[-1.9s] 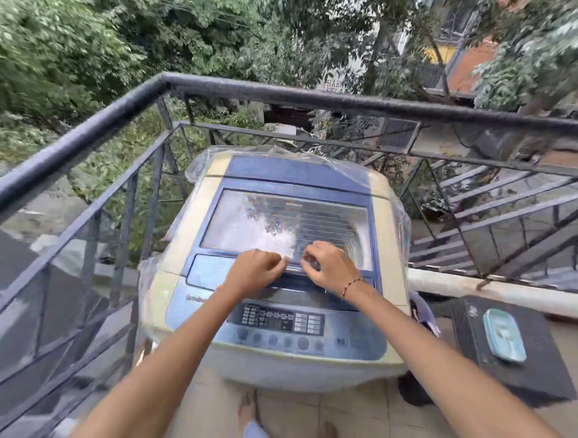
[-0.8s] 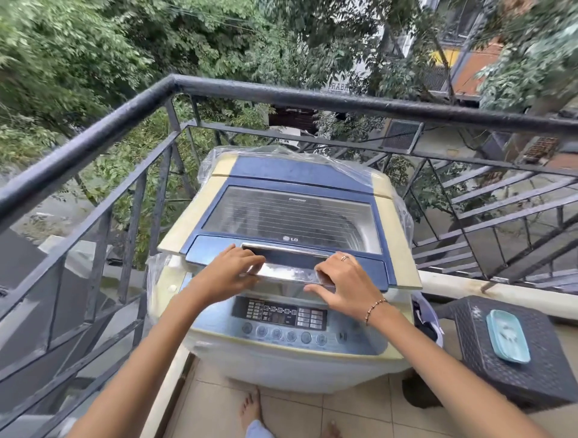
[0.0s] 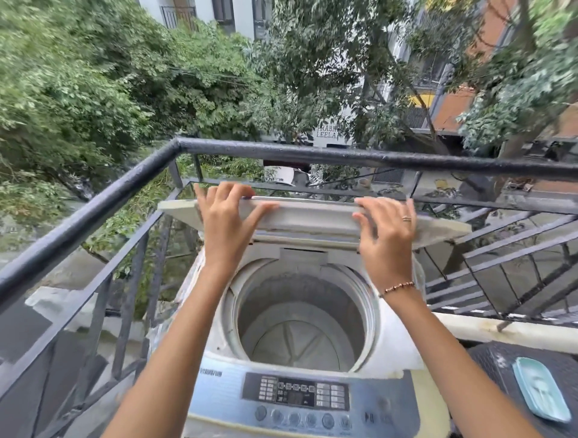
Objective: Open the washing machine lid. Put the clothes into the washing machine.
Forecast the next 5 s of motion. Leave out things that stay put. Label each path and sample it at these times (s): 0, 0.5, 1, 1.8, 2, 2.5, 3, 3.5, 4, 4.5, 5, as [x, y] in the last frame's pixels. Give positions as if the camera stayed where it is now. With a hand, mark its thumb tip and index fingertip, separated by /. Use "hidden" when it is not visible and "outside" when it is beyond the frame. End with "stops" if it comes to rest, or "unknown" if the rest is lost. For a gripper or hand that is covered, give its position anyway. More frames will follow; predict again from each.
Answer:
washing machine lid with window: [312, 221] [309, 194] [310, 191] [311, 192] [311, 192] [310, 193] [310, 193] [291, 193] stops
dark grey garment: [445, 382] [445, 382] [445, 382] [445, 382] [445, 382] [445, 382] [445, 382] [445, 382] [445, 382] [445, 382] [417, 367]
left hand: [272, 202]/[253, 198] [246, 138]/[257, 131] [254, 125]/[264, 117] [258, 124]/[266, 115] [258, 123]/[265, 115] [258, 126]/[262, 114] [261, 137]/[259, 114] [393, 247]/[399, 232] [481, 321]/[482, 323] [424, 356]/[416, 353] [401, 352]/[392, 343]
right hand: [356, 213]/[359, 201] [376, 156]/[378, 135] [372, 143]/[372, 120] [370, 140]/[371, 118] [370, 141]/[372, 117] [373, 148]/[377, 118] [378, 157]/[384, 127] [442, 236]/[448, 213] [500, 333]/[495, 332] [450, 352]/[445, 346] [409, 364]/[420, 355]

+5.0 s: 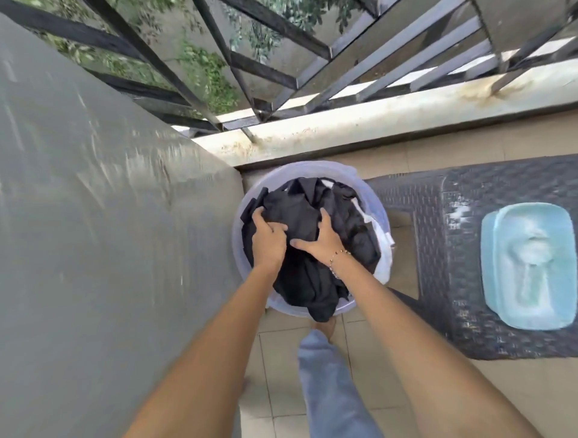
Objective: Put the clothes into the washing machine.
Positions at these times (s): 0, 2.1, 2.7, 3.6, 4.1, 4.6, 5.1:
dark grey garment: [305, 239] [299, 276] [280, 246] outside outside outside outside
left hand: [273, 225]/[264, 208] [211, 242]/[260, 248] unknown
right hand: [290, 241]/[321, 208] [306, 311]/[299, 296] unknown

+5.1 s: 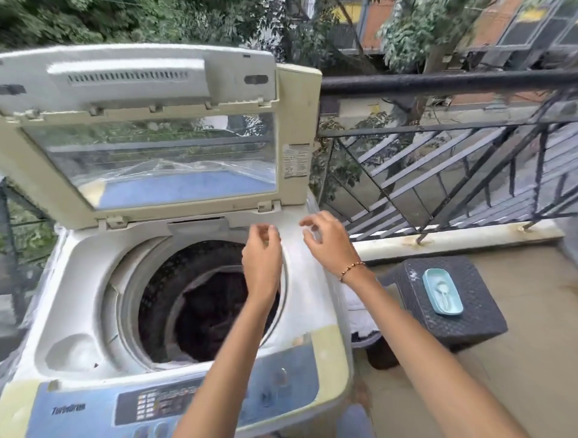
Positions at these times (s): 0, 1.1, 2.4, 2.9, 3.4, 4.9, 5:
white garment: [359, 316] [348, 299] [347, 314] [369, 272] [347, 224] [244, 312] [244, 312]
left hand: [271, 227]/[275, 231] [344, 303]/[341, 306] unknown
right hand: [307, 230]/[300, 225] [360, 305]/[356, 292] [361, 283]/[358, 285] [394, 241]/[393, 248] [384, 203]/[378, 204] [365, 228]/[357, 229] [382, 234]/[375, 235]

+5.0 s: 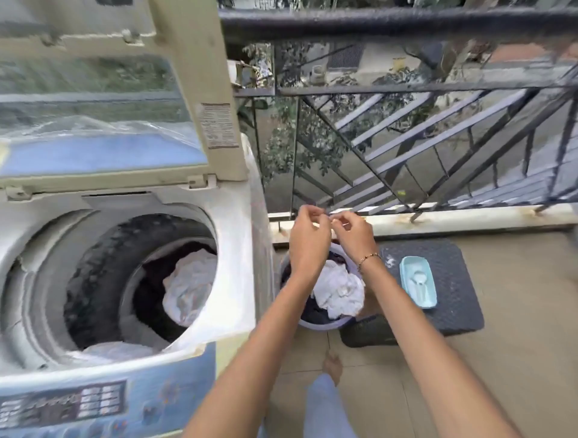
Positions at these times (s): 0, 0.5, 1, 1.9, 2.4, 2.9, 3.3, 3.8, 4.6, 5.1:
white towel: [339, 289] [339, 289] [331, 285] [329, 279] [318, 252] [292, 192] [155, 189] [113, 258] [180, 291] [180, 291]
left hand: [322, 215]/[323, 212] [330, 277]/[326, 279] [316, 296]/[317, 298] [323, 273]/[320, 273] unknown
right hand: [336, 222]/[329, 222] [349, 281]/[349, 279] [348, 295]/[345, 275] [342, 268]/[337, 276] unknown

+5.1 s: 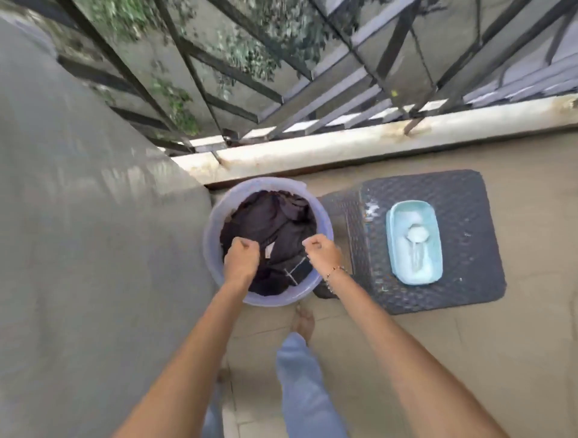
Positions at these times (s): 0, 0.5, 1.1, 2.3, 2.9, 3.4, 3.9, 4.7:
black garment: [271, 237] [272, 235] [275, 243] [244, 265] [255, 267] [263, 233] [234, 165] outside
left hand: [253, 246]/[252, 255] [258, 254]/[232, 219] [288, 275]/[280, 282] [236, 243]/[236, 247] [245, 257]/[258, 262] [246, 210]/[251, 220] unknown
right hand: [306, 245]/[301, 248] [280, 261]/[305, 239] [278, 238]/[303, 220] [267, 236]/[259, 232] [280, 247]/[277, 231] [308, 210]/[278, 214] [260, 229]/[257, 172] unknown

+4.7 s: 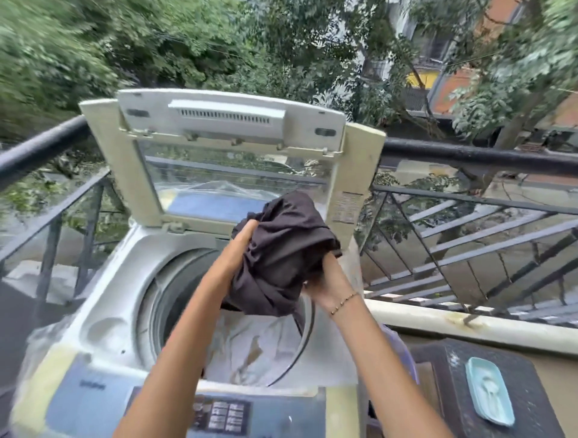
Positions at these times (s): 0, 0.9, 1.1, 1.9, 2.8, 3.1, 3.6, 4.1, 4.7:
black garment: [282, 253] [257, 332] stops
pink patterned cloth: [357, 355] [357, 355] [357, 355] [357, 355] [369, 375] [366, 375] [370, 390] [392, 358] [419, 311]
left hand: [259, 220]/[273, 231] [271, 272]/[263, 265] [349, 272]/[345, 263] [361, 373]/[355, 368] [375, 378]/[372, 374] [367, 352]/[367, 358] [358, 357]/[363, 363] [372, 321]/[369, 326] [409, 279]/[401, 281]
right hand: [314, 236]/[296, 242] [308, 270]/[305, 268] [373, 274]/[370, 274] [389, 386]/[390, 386] [373, 355]/[362, 361] [370, 371]/[363, 368] [385, 368]/[374, 373] [409, 374]/[401, 366] [446, 303]/[426, 305]

